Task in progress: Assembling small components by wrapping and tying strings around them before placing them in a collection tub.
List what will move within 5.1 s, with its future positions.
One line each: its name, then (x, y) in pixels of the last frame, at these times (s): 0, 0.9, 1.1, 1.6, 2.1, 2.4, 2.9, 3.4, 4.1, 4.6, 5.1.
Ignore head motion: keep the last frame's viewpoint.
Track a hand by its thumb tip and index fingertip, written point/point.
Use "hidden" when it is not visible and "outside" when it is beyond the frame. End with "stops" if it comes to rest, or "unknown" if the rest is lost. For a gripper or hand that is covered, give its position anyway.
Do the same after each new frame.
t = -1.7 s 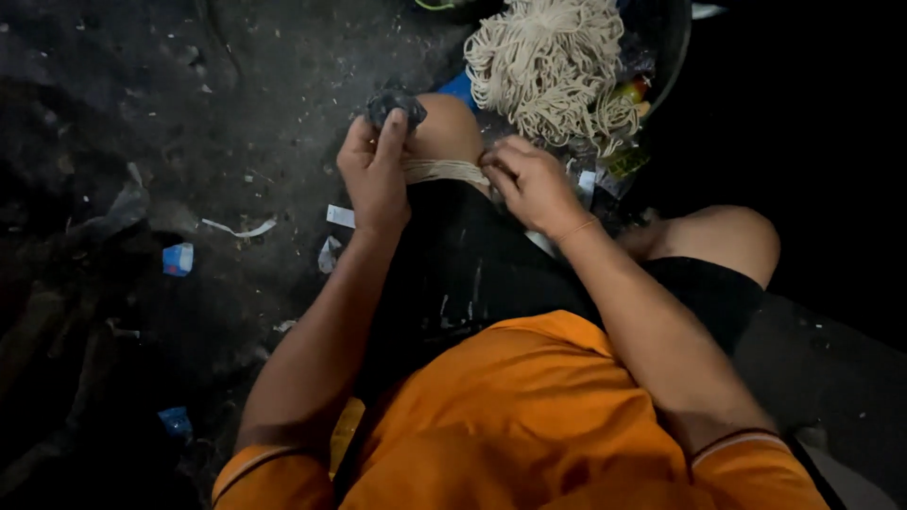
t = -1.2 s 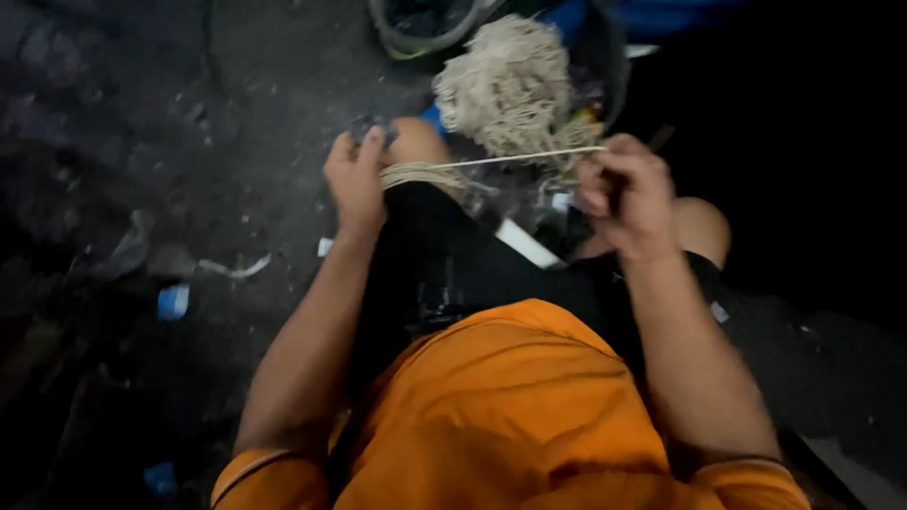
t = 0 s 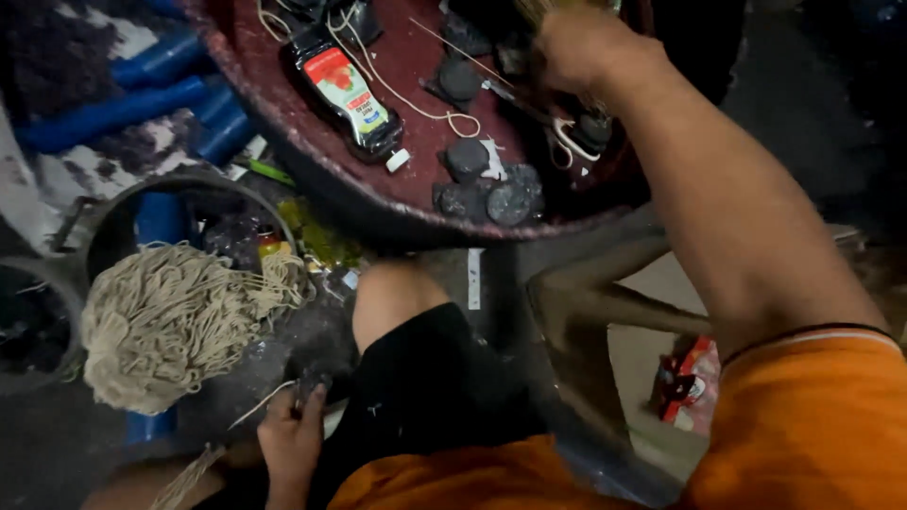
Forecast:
dark gray square rubber cap: (309, 388) (308, 378) (309, 380) hidden hidden hidden hidden (275, 396) outside outside outside
thin dark metal needle: hidden hidden hidden hidden hidden hidden hidden (743, 81) (456, 483) (472, 459) (454, 494)
stick broom: (533, 17) (532, 10) (507, 6) (474, 8) stops
left hand: (319, 392)/(304, 416) (329, 386)/(313, 408) (328, 388)/(308, 396) (328, 382)/(310, 394) (331, 380)/(314, 402) (327, 375)/(310, 395) (328, 382)/(315, 381) (301, 392)/(293, 414) outside/(329, 509) outside/(346, 491) outside/(351, 490)
right hand: (562, 80)/(565, 80) (554, 63)/(595, 18) (538, 74)/(553, 33) (585, 76)/(594, 64) (578, 92)/(579, 67) (582, 101)/(581, 96) (591, 78)/(596, 79) (608, 144)/(620, 138) outside outside/(376, 488) outside/(354, 508)

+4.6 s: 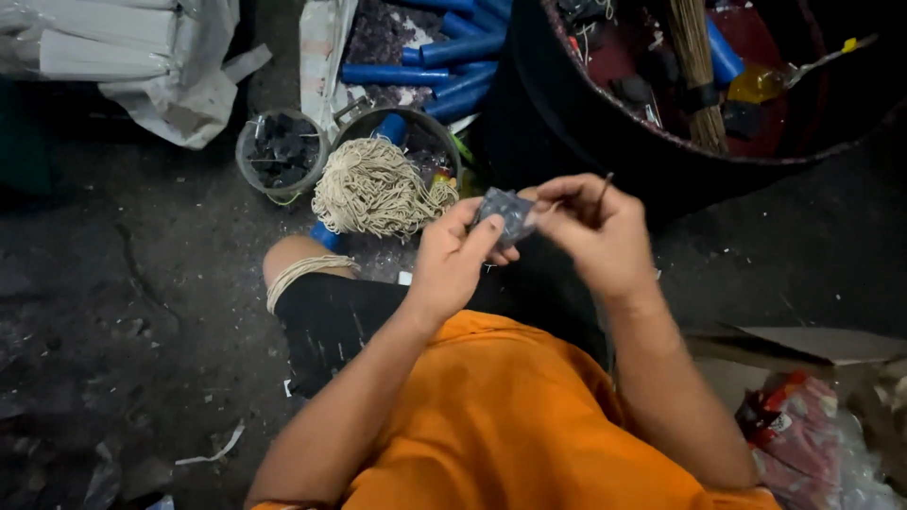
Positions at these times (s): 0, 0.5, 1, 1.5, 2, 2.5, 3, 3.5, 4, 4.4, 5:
dark gray square rubber cap: (505, 215) (511, 220) (508, 216) (508, 224) (505, 219) (483, 260) (452, 253) (441, 248) (442, 209) (477, 217) (474, 230)
length of white string: hidden hidden hidden hidden hidden (507, 228) (481, 231) (496, 209) (448, 276) (480, 242) (477, 238)
thin dark metal needle: (605, 188) (585, 202) (582, 203) (578, 205) (574, 209) (561, 223) hidden hidden hidden hidden hidden
left hand: (498, 216)/(506, 205) (518, 244)/(507, 209) (518, 237)/(509, 211) (492, 221)/(499, 213) (503, 228)/(500, 214) (467, 259)/(481, 237) (428, 252)/(441, 234) (426, 241)/(438, 230) (438, 210)/(431, 193) (474, 232)/(475, 214) (473, 236)/(471, 218)
right hand: (528, 215)/(536, 190) (516, 212)/(521, 190) (521, 208)/(525, 195) (515, 220)/(521, 207) (512, 221)/(519, 203) (502, 234)/(494, 204) (509, 231)/(499, 230) (554, 190)/(544, 194) (487, 265)/(480, 266) (489, 223)/(486, 224) (513, 210)/(507, 198)

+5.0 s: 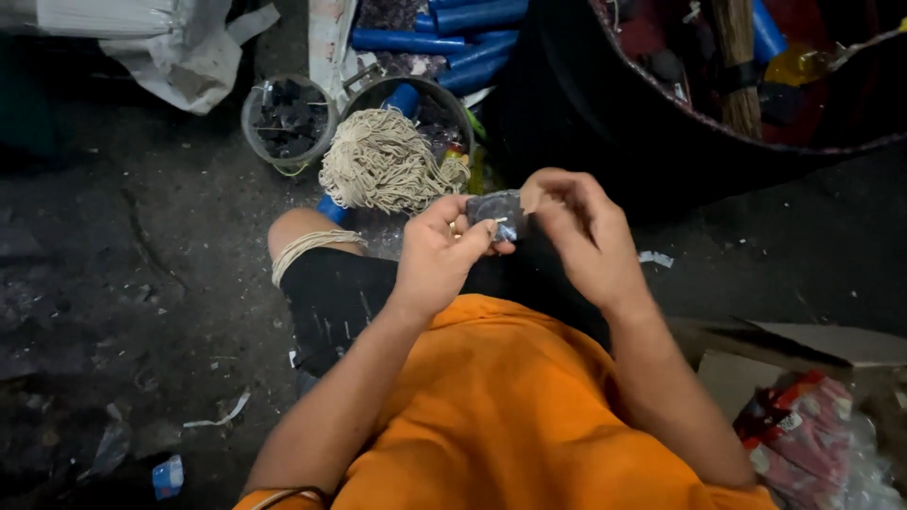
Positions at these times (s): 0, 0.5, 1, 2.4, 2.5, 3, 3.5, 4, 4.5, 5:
dark gray square rubber cap: (496, 215) (487, 217) (493, 225) (477, 216) (478, 217) (482, 226) (465, 210) (477, 229) (485, 245) hidden
length of white string: (499, 224) (495, 228) (502, 243) (484, 229) (484, 230) (490, 239) (471, 244) (495, 233) (512, 227) (478, 239)
left hand: (494, 221)/(493, 202) (482, 231)/(478, 208) (493, 238)/(491, 217) (467, 228)/(468, 208) (464, 229)/(465, 209) (480, 241)/(480, 223) (463, 225)/(460, 207) (462, 241)/(489, 244) (504, 254)/(511, 250) (479, 238)/(481, 242)
right hand: (540, 196)/(534, 182) (514, 255)/(504, 253) (518, 254)/(507, 256) (508, 260)/(493, 247) (507, 258)/(494, 246) (509, 254)/(494, 250) (501, 264)/(503, 262) (502, 231)/(490, 214) (534, 211)/(525, 226) (488, 241)/(485, 242)

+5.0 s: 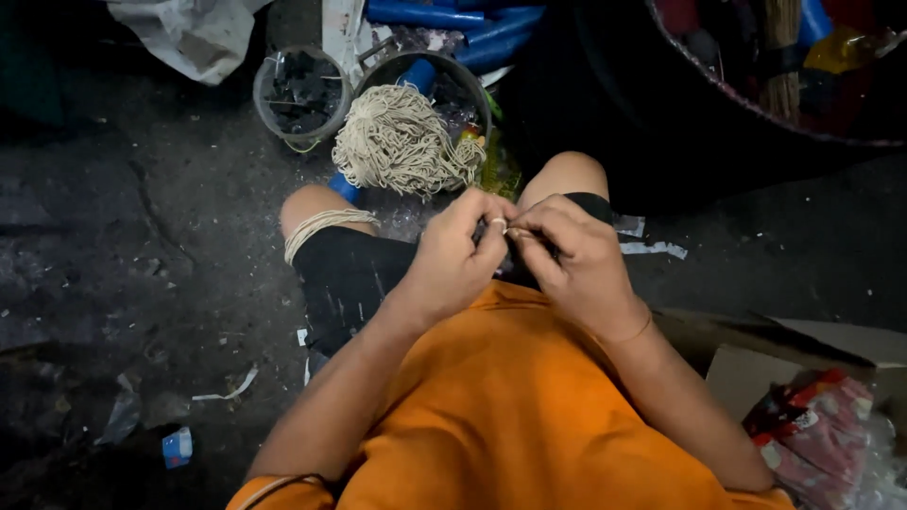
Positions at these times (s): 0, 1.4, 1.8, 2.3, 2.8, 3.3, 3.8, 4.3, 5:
dark gray square rubber cap: hidden hidden (465, 235) (467, 224) (464, 230) (575, 210) (561, 239) (507, 188) (545, 254)
length of white string: (500, 224) hidden (462, 221) (467, 212) (463, 217) (595, 187) (586, 217) (512, 161) (560, 239)
thin wooden stick: hidden hidden hidden hidden hidden (486, 81) (523, 134) (527, 231) (561, 231)
left hand: (500, 223)/(503, 226) (511, 239)/(509, 240) (466, 221)/(470, 226) (469, 214)/(473, 217) (467, 218)/(459, 223) (595, 194)/(593, 193) (589, 221)/(585, 220) (515, 160)/(514, 171) (564, 240)/(560, 247)
right hand: (511, 226)/(509, 227) (519, 234)/(518, 233) (648, 86)/(644, 77) (706, 91)/(707, 98) (761, 8)/outside (611, 198)/(613, 175) (559, 232)/(549, 207) (545, 260)/(532, 263) (563, 241)/(557, 233)

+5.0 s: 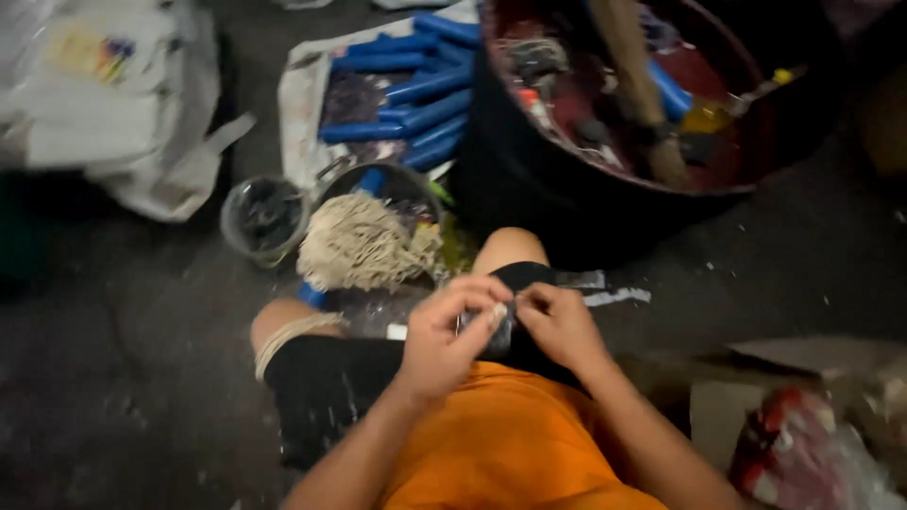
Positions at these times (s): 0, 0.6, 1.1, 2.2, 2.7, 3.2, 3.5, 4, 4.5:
dark gray square rubber cap: (489, 326) (466, 329) (471, 311) (482, 308) (482, 322) (488, 323) (481, 294) (446, 290) (482, 361)
length of white string: (499, 310) (477, 308) (470, 292) (480, 285) (486, 303) (494, 300) (473, 269) (467, 368) (469, 334)
thin wooden stick: (516, 297) (508, 303) (501, 309) (488, 290) (492, 294) (497, 298) hidden hidden hidden
left hand: (502, 310)/(501, 317) (483, 312)/(481, 321) (474, 292)/(480, 296) (475, 285)/(479, 282) (482, 300)/(480, 299) (486, 301)/(485, 297) (456, 277)/(466, 275) (424, 281)/(426, 260) (483, 343)/(495, 314)
right hand: (519, 307)/(513, 301) (526, 290)/(525, 304) (517, 313)/(511, 316) (491, 293)/(489, 280) (477, 297)/(469, 289) (493, 300)/(499, 297) (474, 319)/(474, 318) (476, 330)/(475, 331) (482, 319)/(484, 330)

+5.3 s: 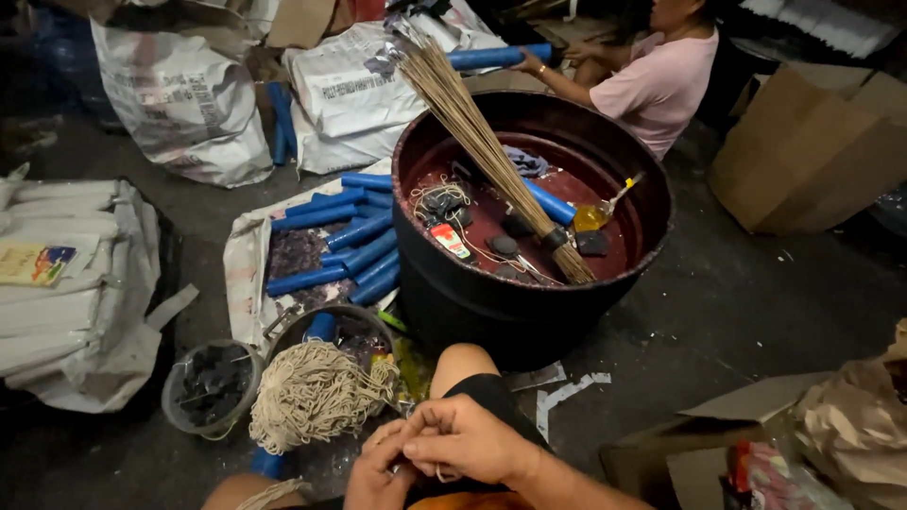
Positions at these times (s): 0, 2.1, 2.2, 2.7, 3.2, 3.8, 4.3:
length of white string: (442, 475) (444, 188) stops
thin wooden stick: hidden hidden (507, 191) (487, 241) (470, 254) hidden hidden
dark ketchup bottle with red label: (451, 241) (451, 241) (451, 241) (451, 241) (450, 242) (465, 261) (467, 276)
left hand: (415, 452)/(421, 426) (391, 457)/(384, 473) (392, 455)/(382, 471) (393, 452)/(381, 462) (386, 466)/(369, 485) stops
right hand: (406, 443)/(405, 448) (485, 160)/(486, 151) (514, 192)/(512, 182) (489, 247)/(492, 236) (463, 263)/(475, 248) (492, 287)/(496, 279) (518, 268)/(525, 271)

